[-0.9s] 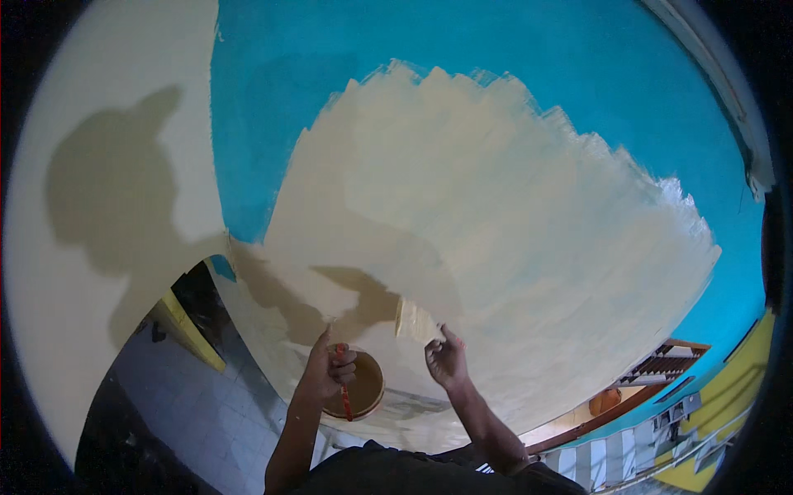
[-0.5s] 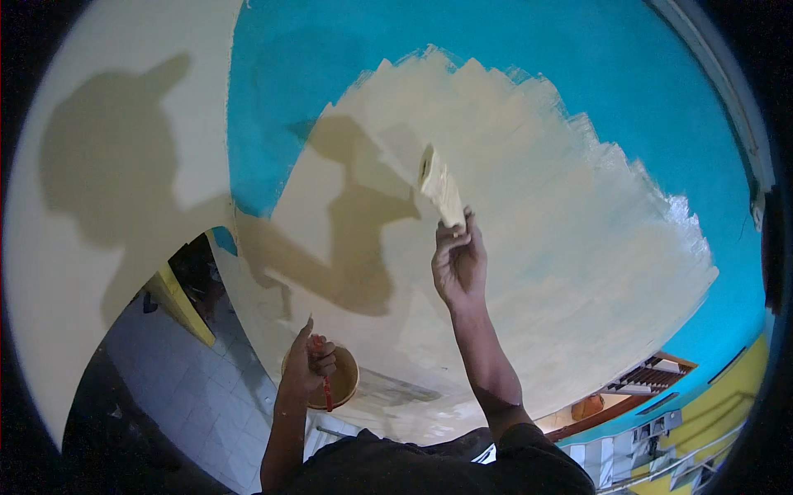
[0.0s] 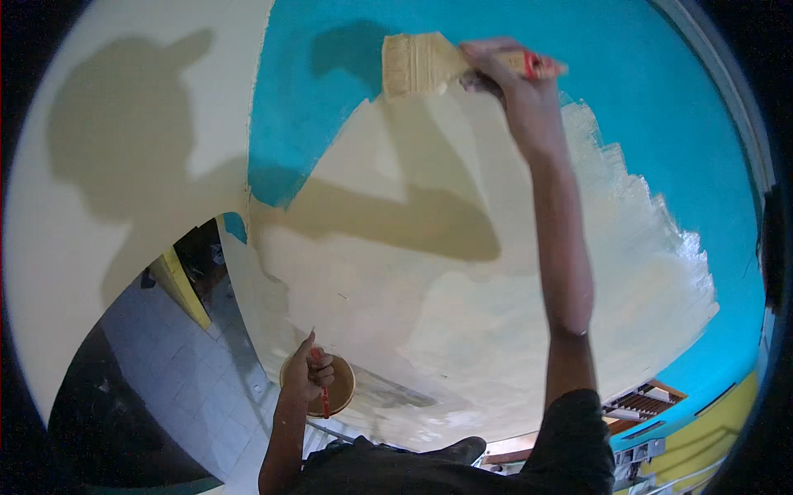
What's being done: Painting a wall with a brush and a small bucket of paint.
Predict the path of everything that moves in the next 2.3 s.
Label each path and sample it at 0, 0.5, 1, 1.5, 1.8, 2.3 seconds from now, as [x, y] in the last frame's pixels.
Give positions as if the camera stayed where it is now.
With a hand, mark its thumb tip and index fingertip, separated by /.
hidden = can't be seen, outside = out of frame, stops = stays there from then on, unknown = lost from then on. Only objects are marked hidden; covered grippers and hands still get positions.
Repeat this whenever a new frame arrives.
paintbrush with red-banded handle: [456, 63] [437, 42] [357, 95] [305, 140] [333, 95] [349, 131]
left hand: [310, 333]/[312, 358] [315, 337]/[318, 361] [303, 344]/[307, 367] [297, 347]/[300, 371] [299, 347]/[302, 371] [305, 343]/[309, 361]
right hand: [487, 51]/[478, 50] [423, 9]/[445, 18] [348, 25]/[358, 21] [308, 142]/[324, 126] [334, 105]/[346, 92] [357, 140]/[366, 115]

